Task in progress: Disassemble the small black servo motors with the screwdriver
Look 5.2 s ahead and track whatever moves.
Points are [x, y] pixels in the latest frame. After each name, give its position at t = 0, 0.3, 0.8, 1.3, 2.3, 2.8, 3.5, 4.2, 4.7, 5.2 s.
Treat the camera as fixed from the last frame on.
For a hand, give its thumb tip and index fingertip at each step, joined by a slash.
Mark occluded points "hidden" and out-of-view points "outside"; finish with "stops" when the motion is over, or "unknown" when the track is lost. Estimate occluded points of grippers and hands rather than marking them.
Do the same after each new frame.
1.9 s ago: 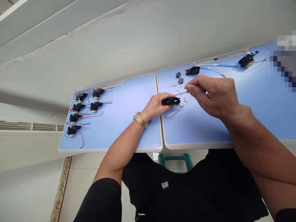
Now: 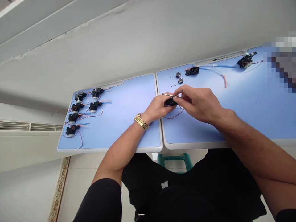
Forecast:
clear-handled screwdriver: [175, 96] [175, 97] [176, 98] [174, 100] [175, 100] [171, 100] [173, 99] [184, 85] [188, 97] [188, 90]
black servo motor with red wires: [171, 102] [172, 104] [173, 105] [173, 106] [174, 108] [173, 108] [173, 107] [175, 108] [173, 102] [172, 100]
left hand: [174, 106]/[180, 102] [175, 107]/[180, 105] [175, 109]/[180, 107] [176, 113]/[179, 109] [175, 113]/[178, 111] [175, 113]/[179, 111] [175, 113]/[179, 111] [175, 115]/[180, 109] [177, 108]/[180, 100] [175, 106]/[178, 97]
right hand: [177, 98]/[173, 97] [175, 98]/[176, 101] [177, 99]/[174, 101] [177, 100]/[175, 103] [175, 102]/[177, 101] [174, 102]/[179, 106] [176, 101]/[175, 102] [185, 89]/[184, 90] [186, 85]/[187, 95] [186, 86]/[194, 90]

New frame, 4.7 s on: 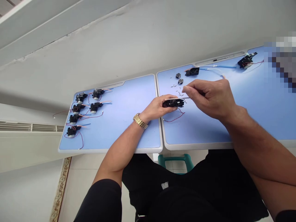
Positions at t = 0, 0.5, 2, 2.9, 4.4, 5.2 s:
clear-handled screwdriver: [188, 98] [187, 91] [186, 95] [187, 98] [187, 95] [187, 95]
right hand: [186, 86]/[186, 96] [185, 87]/[194, 91] [184, 91]/[190, 94] [185, 97]/[184, 95] [187, 95]/[185, 91] [188, 95]/[186, 88]

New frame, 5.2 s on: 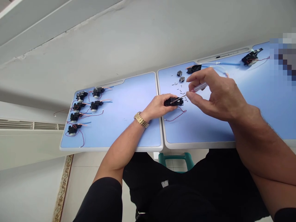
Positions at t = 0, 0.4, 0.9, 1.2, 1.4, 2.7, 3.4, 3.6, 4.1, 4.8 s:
clear-handled screwdriver: [189, 93] [189, 92] [195, 90] [197, 84] [193, 86] [198, 75] [183, 92] [181, 96] [186, 90] [210, 69]
black servo motor with red wires: [173, 102] [173, 102] [174, 101] [174, 105] [175, 104] [163, 87] [170, 98] stops
black plastic servo cover: hidden hidden hidden hidden hidden hidden hidden [178, 95] [181, 90] [205, 72]
left hand: [176, 108]/[180, 101] [176, 108]/[180, 101] [176, 108]/[179, 101] [175, 111]/[182, 104] [175, 110]/[182, 102] [169, 93]/[167, 88] [176, 106]/[177, 96] stops
right hand: [189, 93]/[187, 86] [187, 93]/[186, 86] [195, 88]/[189, 82] [199, 80]/[193, 76] [194, 83]/[190, 80] [198, 73]/[196, 72] [181, 98]/[181, 91] [177, 101]/[176, 95] [180, 94]/[181, 90] [206, 78]/[209, 71]

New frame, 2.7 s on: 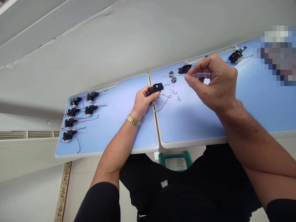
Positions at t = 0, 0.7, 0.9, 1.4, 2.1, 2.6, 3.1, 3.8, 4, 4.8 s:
clear-handled screwdriver: [186, 76] [174, 92] [173, 97] [177, 90] [199, 69] [192, 76] [188, 75] [185, 78] [188, 72] [228, 47]
black servo motor with red wires: [156, 89] [163, 99] stops
black plastic servo cover: hidden hidden [169, 96] [171, 91] [194, 72] [187, 79] [185, 76] stops
left hand: [162, 94]/[160, 89] [169, 106]/[170, 96] [171, 106]/[170, 95] [171, 105]/[169, 98] [170, 106]/[171, 97] [170, 107]/[171, 97] [169, 106]/[172, 96] stops
right hand: [186, 74]/[184, 73] [172, 98]/[173, 92] [170, 102]/[169, 95] [172, 94]/[173, 90] [196, 78]/[199, 71] [188, 82]/[191, 76] [182, 79]/[183, 78] [178, 80]/[181, 90] [181, 76]/[182, 84] [208, 53]/[202, 61]

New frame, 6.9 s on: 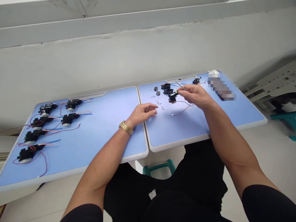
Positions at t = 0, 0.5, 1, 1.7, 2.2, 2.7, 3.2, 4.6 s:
clear-handled screwdriver: [182, 87] [213, 86] [212, 86] [212, 80] [212, 83] [213, 85] [207, 85] [202, 83]
black servo motor with red wires: [173, 97] [205, 92] [202, 91] [202, 86] [206, 89] [205, 89] [206, 85] [201, 82]
right hand: [176, 92]/[178, 95] [206, 85]/[205, 86] [203, 87]/[205, 90] [201, 81]/[202, 83] unknown

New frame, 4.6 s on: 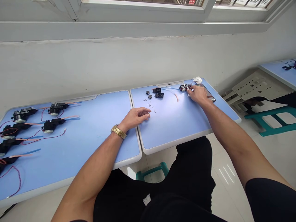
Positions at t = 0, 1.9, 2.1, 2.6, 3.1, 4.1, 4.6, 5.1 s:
clear-handled screwdriver: [189, 88] [151, 98] [148, 98] [149, 98] [150, 98] [149, 98] [154, 92] [151, 106]
black servo motor with wires and tubes: [53, 125] [53, 125] [53, 125] [53, 125] [53, 125] [60, 126] [132, 111] [144, 111]
right hand: [187, 91]/[189, 90] [151, 102]/[148, 103] [151, 103]/[148, 104] [151, 103]/[148, 105] [150, 103]/[150, 106] [151, 102]/[153, 106] [152, 96]/[151, 101] [147, 112]/[153, 115]

